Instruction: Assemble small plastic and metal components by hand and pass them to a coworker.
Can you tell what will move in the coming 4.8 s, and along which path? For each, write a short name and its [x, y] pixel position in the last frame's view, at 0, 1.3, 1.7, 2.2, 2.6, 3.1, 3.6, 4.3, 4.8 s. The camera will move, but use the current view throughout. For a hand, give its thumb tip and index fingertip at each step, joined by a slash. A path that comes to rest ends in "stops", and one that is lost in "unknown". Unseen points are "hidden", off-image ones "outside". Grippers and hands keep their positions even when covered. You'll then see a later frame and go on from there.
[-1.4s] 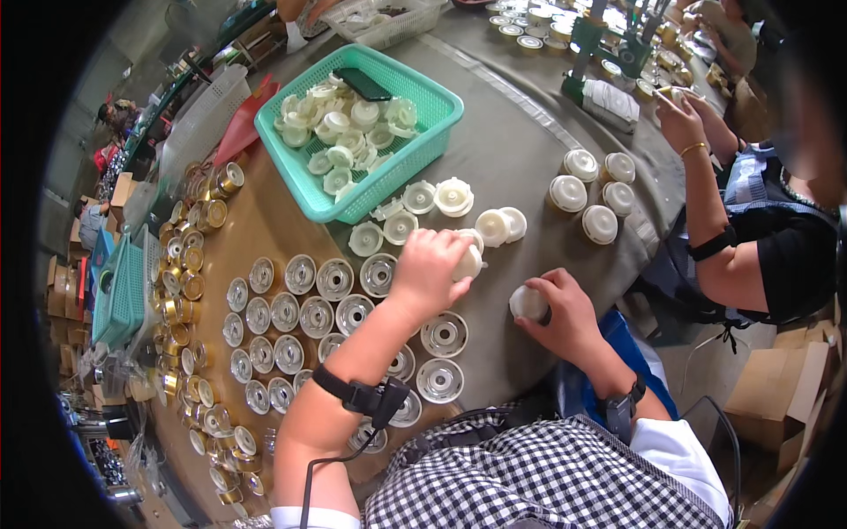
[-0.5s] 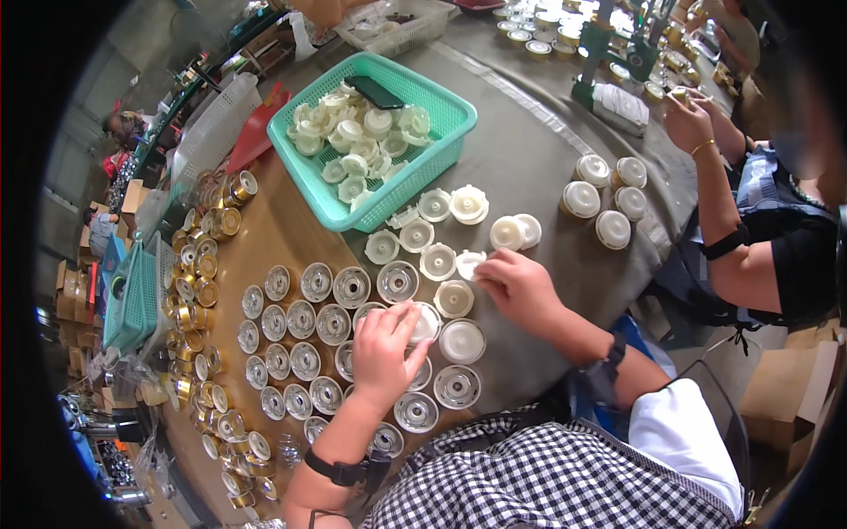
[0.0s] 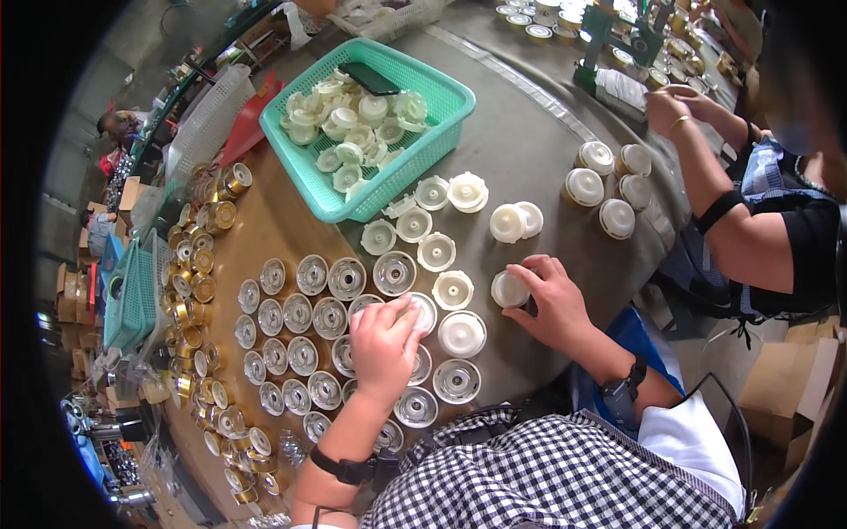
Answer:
white plastic cap: [418, 313] [398, 272] stops
white plastic cap: [510, 288] [458, 356] stops
white plastic cap: [453, 290] [321, 289] [343, 277] [347, 265] [345, 256] [371, 260] [365, 262] [356, 264] [356, 264]
white plastic cap: [435, 251] [439, 249] [485, 281] [396, 319] [365, 315] [370, 321] stops
white plastic cap: [414, 224] [414, 224] [414, 224] [414, 224] [414, 224] [437, 244] [507, 273] [461, 416] [459, 389]
white plastic cap: hidden hidden hidden hidden hidden [406, 205] [415, 213] [428, 466] [412, 361]
round metal cup: [416, 406] [416, 406] [416, 406] [416, 406] [416, 406] [416, 406] [416, 406] [416, 406] [428, 426]
left hand: [420, 333]/[416, 309] [350, 304]/[309, 283] [356, 287]/[323, 255] [360, 276]/[335, 249] [359, 269]/[334, 236] [387, 262]/[370, 226] [420, 225]/[414, 197] [431, 485]/[431, 440] [423, 378]/[408, 349]
right hand: [512, 314]/[513, 271] [455, 284]/[445, 261] [502, 267]/[505, 245] [403, 343]/[392, 293] [381, 333]/[378, 311] [453, 265]/[449, 258] [506, 294]/[504, 255] [470, 439]/[453, 400] [478, 396]/[462, 365]

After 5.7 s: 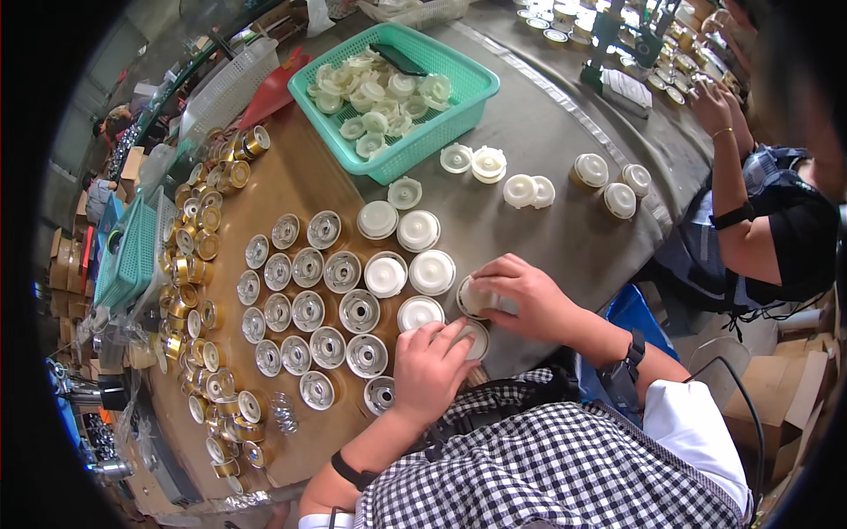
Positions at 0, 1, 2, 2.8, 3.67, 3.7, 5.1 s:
white plastic cap: [476, 296] [482, 280] stops
white plastic cap: [519, 190] [498, 205] [365, 358] [377, 345] stops
white plastic cap: [541, 192] [551, 215] [456, 330] [432, 364] stops
white plastic cap: [455, 157] [455, 157] [455, 157] [454, 161] [455, 462] [455, 467] [399, 387]
white plastic cap: [488, 163] [488, 163] [488, 163] [488, 163] [369, 294] [363, 299] [365, 302]
white plastic cap: hidden hidden hidden [508, 226] [508, 226] [508, 226] [342, 264]
left hand: [476, 367]/[469, 335] [492, 213]/[506, 193] [381, 377]/[357, 346] [453, 196]/[460, 168] [453, 474]/[473, 441] [451, 483]/[472, 449] [417, 404]/[390, 375]
right hand: [490, 315]/[476, 288] [551, 235]/[549, 202] [453, 343]/[436, 319] [542, 225]/[553, 203] [387, 314]/[358, 273] [375, 318]/[345, 280] [346, 274]/[337, 246]

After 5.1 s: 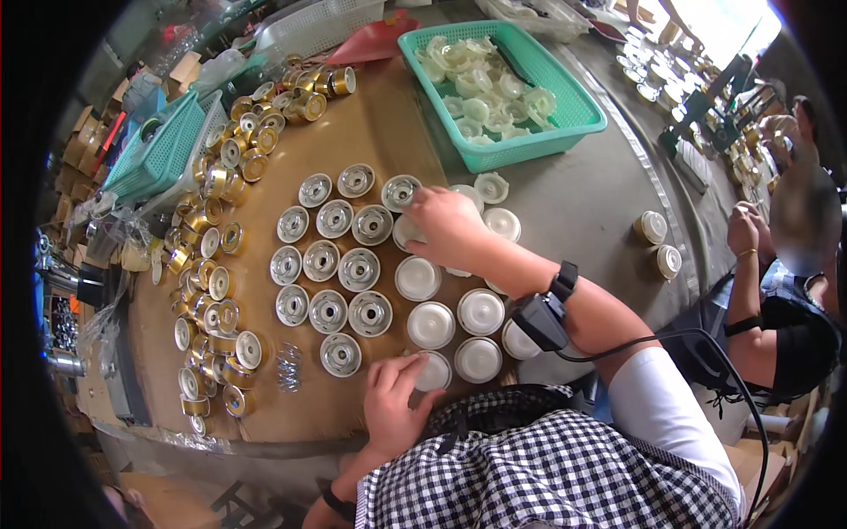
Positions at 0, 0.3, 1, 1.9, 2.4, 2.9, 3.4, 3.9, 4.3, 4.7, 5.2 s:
white plastic cap: [511, 267] [511, 267] [511, 267] [511, 267] [511, 267] [569, 256] [623, 212] [650, 176] hidden hidden hidden
white plastic cap: [502, 226] [502, 226] [502, 226] [502, 226] [502, 226] [550, 220] [629, 182] [644, 149] hidden hidden hidden
white plastic cap: [563, 291] [563, 291] [563, 291] [563, 291] [563, 291] [601, 295] [656, 229] [672, 195] hidden hidden hidden
white plastic cap: [467, 198] [467, 198] [467, 198] [467, 198] [467, 198] [467, 198] [589, 154] [624, 130] hidden hidden hidden
white plastic cap: [520, 340] [520, 340] [520, 340] [520, 340] [520, 340] [569, 330] [657, 264] [678, 225] hidden hidden hidden
white plastic cap: [478, 360] [478, 360] [478, 360] hidden hidden [529, 339] [634, 285] [659, 238] hidden hidden hidden
white plastic cap: [430, 372] [460, 361] [465, 365] [465, 365] [465, 365] [478, 333] [602, 271] [637, 218] hidden hidden hidden
white plastic cap: [410, 231] [430, 234] [456, 228] [456, 228] [456, 228] [517, 216] [602, 185] [629, 156] hidden hidden hidden
white plastic cap: [491, 188] [491, 188] [547, 222] [362, 316] [413, 306] [456, 286] [567, 213] [605, 167] hidden hidden hidden
bunch of white plastic caps: hidden hidden hidden hidden hidden hidden hidden [490, 59] [462, 62] [435, 68] [448, 68]
left hand: [440, 393]/[424, 357] [465, 385]/[456, 347] [472, 335]/[427, 265] [348, 371]/[318, 342] [445, 402]/[399, 303] [476, 365]/[468, 269] [560, 290]/[585, 205] [599, 258]/[608, 168] [446, 46]/[460, 76] [429, 65]/[450, 76] [424, 57]/[451, 60]
right hand: [408, 243]/[406, 212] [437, 240]/[437, 215] [553, 202]/[549, 202] [372, 339]/[361, 299] [487, 353]/[480, 267] [517, 364]/[593, 300] [595, 301]/[668, 260] [633, 242]/[696, 210] [449, 25]/[459, 31] [416, 58]/[436, 56] [428, 58]/[437, 51]

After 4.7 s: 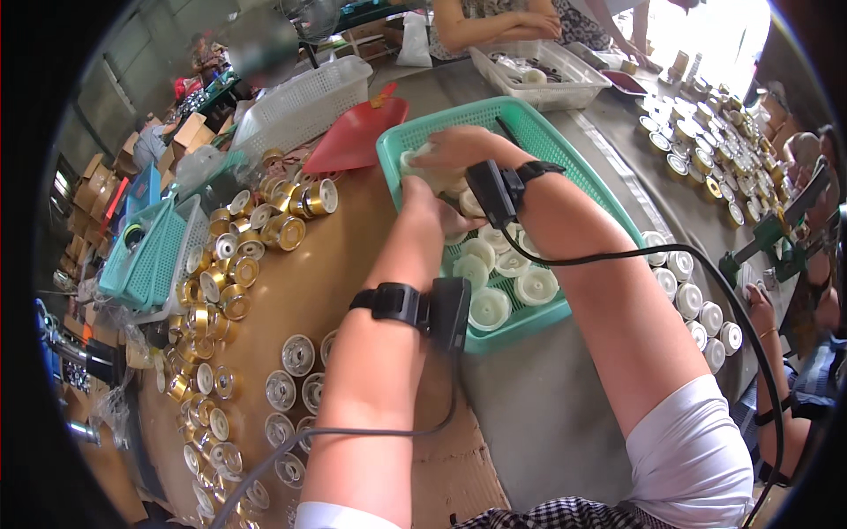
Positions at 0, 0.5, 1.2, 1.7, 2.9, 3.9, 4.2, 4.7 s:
bunch of white plastic caps: [437, 172] [451, 180] [438, 436] [497, 422] hidden hidden hidden hidden
white plastic cap: hidden hidden hidden [459, 445] [446, 528] [338, 505] stops
white plastic cap: hidden hidden hidden hidden [446, 467] [393, 475] stops
white plastic cap: hidden hidden hidden hidden [444, 480] [444, 480] [464, 486] [446, 522]
white plastic cap: hidden hidden hidden hidden hidden [512, 423] [507, 491] [511, 505]
left hand: [427, 173]/[456, 183] [419, 170]/[454, 165] [392, 438]/[448, 409] [448, 489]/[435, 452] outside/[450, 514] [415, 506]/[400, 488] [459, 501]/[459, 478] outside/[445, 512]
right hand: [412, 164]/[437, 151] [422, 175]/[436, 154] [423, 461]/[426, 412] [550, 416]/[548, 386] [449, 483]/[449, 443] [508, 454]/[501, 435] [519, 476]/[512, 467] [513, 510]/[509, 479]

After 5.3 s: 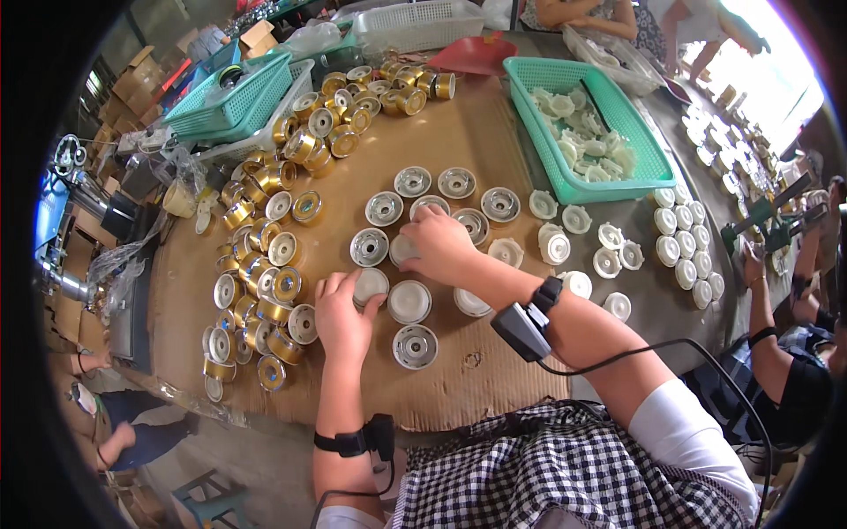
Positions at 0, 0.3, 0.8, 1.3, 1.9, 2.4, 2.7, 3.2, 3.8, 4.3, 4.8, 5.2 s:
white plastic cap: [369, 286] [377, 293] [395, 300] stops
white plastic cap: [405, 251] [419, 262] [445, 262] stops
white plastic cap: [617, 307] [617, 307] [615, 310] [593, 226] [494, 206] [503, 209] stops
white plastic cap: [576, 286] [576, 286] [576, 286] [572, 303] [528, 371] [530, 377] [457, 317] [427, 356] [428, 348] [455, 366] hidden hidden
white plastic cap: hidden hidden hidden hidden [565, 291] [577, 305] [598, 315] [468, 225] [500, 264] [534, 352] stops
white plastic cap: [504, 253] [504, 253] [504, 253] [504, 253] [504, 253] [504, 253] [504, 253] [504, 253] [504, 253] [504, 253] [527, 269] [542, 280]
white plastic cap: hidden hidden hidden hidden hidden [557, 243] [557, 243] [557, 243] [557, 243] [557, 243] [567, 239] [572, 272]
left hand: [379, 300]/[360, 274] [390, 308]/[369, 283] [572, 311]/[574, 280] [560, 320]/[571, 288] [480, 259]/[478, 238] [515, 395]/[532, 366] [462, 339]/[443, 292] [438, 379]/[417, 344] [437, 360]/[420, 342] [459, 384]/[450, 362] [549, 298]/[553, 279] [553, 265]/[547, 259]
right hand: [407, 271]/[406, 236] [424, 286]/[423, 249] [605, 329]/[609, 301] [585, 251]/[587, 217] [501, 224]/[491, 200] [562, 324]/[562, 287] [589, 324]/[597, 296] [465, 241]/[464, 214] [502, 281]/[496, 249] [541, 327]/[540, 303] [558, 265]/[565, 233] [568, 291]/[573, 263]

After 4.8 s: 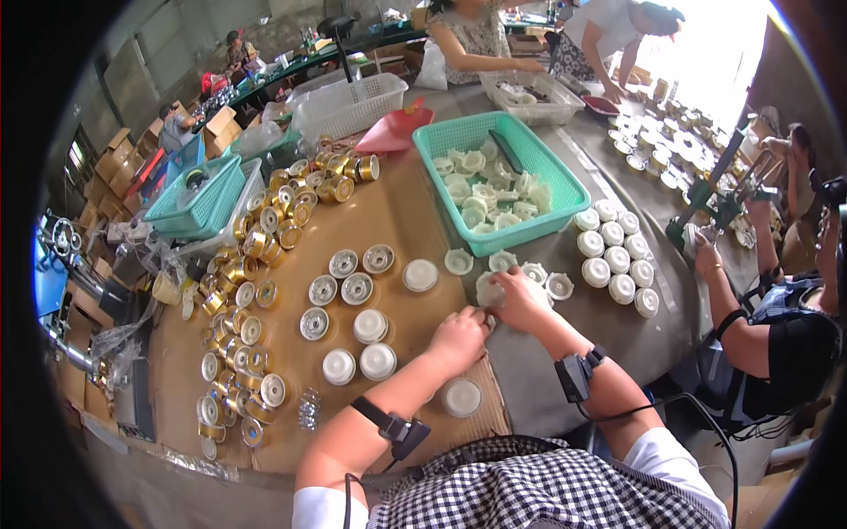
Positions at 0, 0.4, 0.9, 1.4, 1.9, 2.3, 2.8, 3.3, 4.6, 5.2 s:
white plastic cap: [454, 323] [474, 330] [418, 309] [361, 285] [370, 293] [387, 299] hidden hidden hidden hidden
white plastic cap: [490, 288] [500, 318] [484, 283] [385, 260] [396, 294] [435, 336] hidden hidden hidden hidden
white plastic cap: hidden hidden hidden hidden hidden hidden [508, 310] [515, 338] [337, 286] hidden
white plastic cap: hidden hidden hidden hidden hidden hidden [544, 347] [555, 361] [357, 269] [476, 282]
left hand: [484, 346]/[485, 327] [478, 315]/[474, 311] [490, 357]/[483, 337] [367, 297]/[352, 272] [372, 304]/[364, 282] [399, 303]/[390, 280] [510, 324]/[512, 301] [515, 356]/[519, 329] [346, 295]/[335, 276] [426, 296]/[412, 272]
right hand: [490, 313]/[492, 283] [504, 335]/[505, 308] [486, 302]/[485, 264] [390, 269]/[388, 253] [410, 303]/[406, 289] [490, 319]/[481, 297] [551, 338]/[551, 337] [551, 376]/[559, 349] [360, 279]/[360, 257] [495, 276]/[499, 266]

